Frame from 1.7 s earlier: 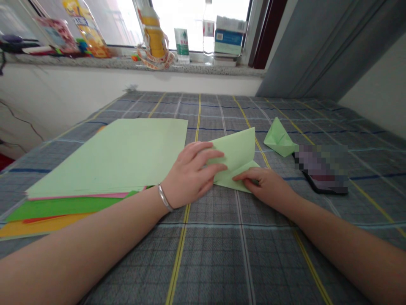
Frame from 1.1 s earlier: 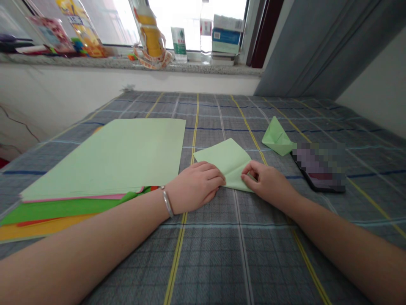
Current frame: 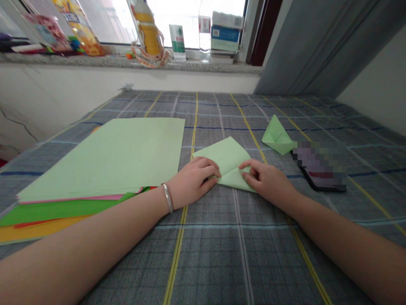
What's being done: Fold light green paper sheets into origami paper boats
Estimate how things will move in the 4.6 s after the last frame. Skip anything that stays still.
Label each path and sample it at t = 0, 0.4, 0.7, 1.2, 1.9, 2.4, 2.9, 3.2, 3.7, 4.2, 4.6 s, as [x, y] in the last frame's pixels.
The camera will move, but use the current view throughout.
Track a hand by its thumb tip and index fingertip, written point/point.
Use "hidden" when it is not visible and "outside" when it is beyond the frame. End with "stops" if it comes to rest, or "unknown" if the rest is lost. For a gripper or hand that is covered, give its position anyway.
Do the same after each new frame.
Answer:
left hand: [218, 180]/[220, 179] [216, 179]/[219, 176] [212, 179]/[219, 176] [223, 195]/[233, 177] [223, 210]/[236, 182] [219, 206]/[234, 188] [217, 192]/[222, 191] [214, 191]/[219, 190] [209, 189]/[215, 189] [215, 192]/[217, 188] [226, 186]/[226, 182]
right hand: [244, 174]/[240, 171] [245, 174]/[240, 175] [245, 175]/[240, 175] [244, 174]/[240, 172] [239, 181]/[235, 181] [234, 187]/[237, 178] [241, 189]/[248, 181] [249, 191]/[261, 187] [260, 194]/[273, 188] [260, 195]/[268, 190] [243, 187]/[241, 186]

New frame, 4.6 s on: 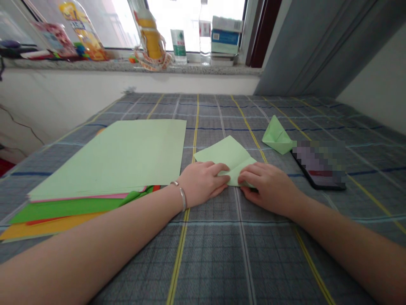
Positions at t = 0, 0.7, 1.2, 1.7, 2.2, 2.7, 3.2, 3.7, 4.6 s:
left hand: [227, 185]/[227, 181] [234, 180]/[227, 181] [225, 174]/[225, 177] [221, 173]/[221, 175] [224, 176]/[226, 176] [234, 184]/[230, 185] [233, 184]/[231, 184] [228, 177]/[225, 181] [218, 173]/[220, 176]
right hand: [244, 186]/[242, 185] [243, 179]/[244, 182] [262, 179]/[260, 181] [270, 178]/[269, 180] [251, 178]/[252, 177] [238, 187]/[238, 190] [239, 188]/[239, 190] [252, 177]/[254, 182] [271, 163]/[272, 165]

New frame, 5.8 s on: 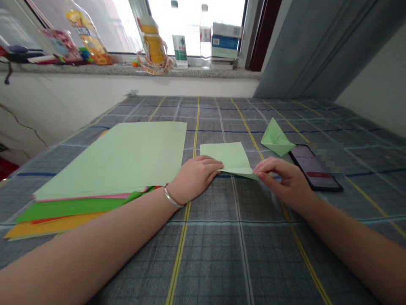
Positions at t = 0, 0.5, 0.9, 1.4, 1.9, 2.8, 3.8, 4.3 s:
light green paper being folded: [231, 160] [233, 169] [242, 186] [236, 162] [235, 153] [235, 166] [238, 172] [237, 173]
left hand: [220, 172]/[225, 168] [218, 173]/[229, 167] [223, 180]/[239, 178] [220, 173]/[228, 165] [213, 157]/[216, 158] [204, 154]/[197, 135] [210, 167]/[209, 148] [221, 178]/[225, 160]
right hand: [260, 174]/[259, 177] [251, 179]/[245, 179] [256, 172]/[250, 162] [262, 160]/[264, 151] [257, 163]/[255, 160] [255, 168]/[250, 167] [256, 171]/[261, 175] [254, 172]/[256, 154]

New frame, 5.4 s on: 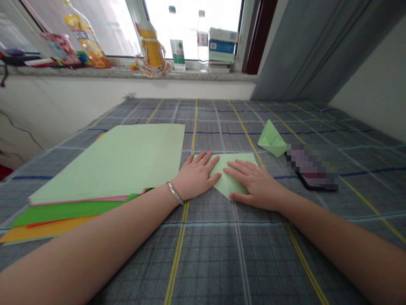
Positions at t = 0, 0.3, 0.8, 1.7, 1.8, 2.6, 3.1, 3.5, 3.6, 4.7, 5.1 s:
left hand: [221, 175]/[219, 158] [214, 171]/[214, 156] [213, 173]/[214, 158] [221, 190]/[234, 181] [223, 192]/[235, 178] [220, 186]/[228, 158] [224, 187]/[228, 159] [227, 190]/[229, 162] [227, 191]/[229, 162] [225, 188]/[225, 161] [226, 190]/[227, 166]
right hand: [230, 197]/[224, 170] [232, 204]/[226, 173] [251, 200]/[236, 175] [259, 191]/[245, 195] [255, 197]/[247, 199] [243, 172]/[244, 177] [239, 172]/[240, 171] stops

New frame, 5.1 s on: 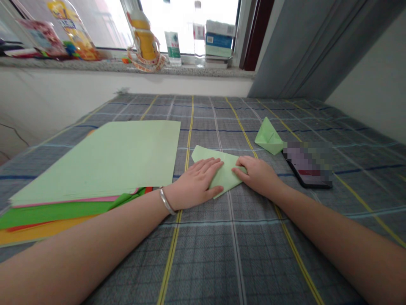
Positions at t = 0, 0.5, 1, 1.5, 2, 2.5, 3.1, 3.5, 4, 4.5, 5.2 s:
left hand: [222, 189]/[223, 164] [220, 187]/[221, 174] [220, 188]/[222, 173] [224, 190]/[227, 170] [225, 191]/[226, 169] [225, 194]/[226, 170] [224, 195]/[226, 169] [223, 195]/[227, 169] [223, 196]/[226, 169] [215, 199]/[223, 171] [215, 197]/[229, 184]
right hand: [234, 168]/[238, 170] [235, 168]/[240, 172] [235, 169]/[240, 171] [236, 170]/[237, 167] [227, 186]/[234, 180] [226, 188]/[235, 178] [237, 182]/[244, 172] [245, 178]/[248, 165] [254, 174]/[250, 163] [259, 173]/[250, 162] [242, 186]/[232, 168]

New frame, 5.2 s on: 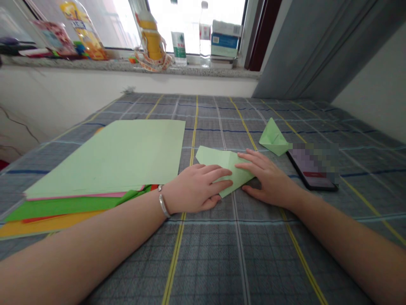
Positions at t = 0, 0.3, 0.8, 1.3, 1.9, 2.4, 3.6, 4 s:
light green paper being folded: [228, 168] [228, 166] [228, 166] [230, 164] [229, 165] [228, 162] [227, 158] [228, 165]
left hand: [219, 196]/[233, 184] [226, 202]/[229, 187] [227, 193]/[224, 191] [230, 191]/[228, 190] [225, 183]/[226, 186] [217, 172]/[218, 175] [210, 162]/[209, 165] [226, 187]/[226, 187]
right hand: [246, 186]/[236, 168] [239, 187]/[233, 183] [240, 183]/[238, 184] [233, 188]/[233, 191] [240, 180]/[238, 184] [248, 173]/[247, 175] [258, 167]/[260, 166] [240, 179]/[240, 181]

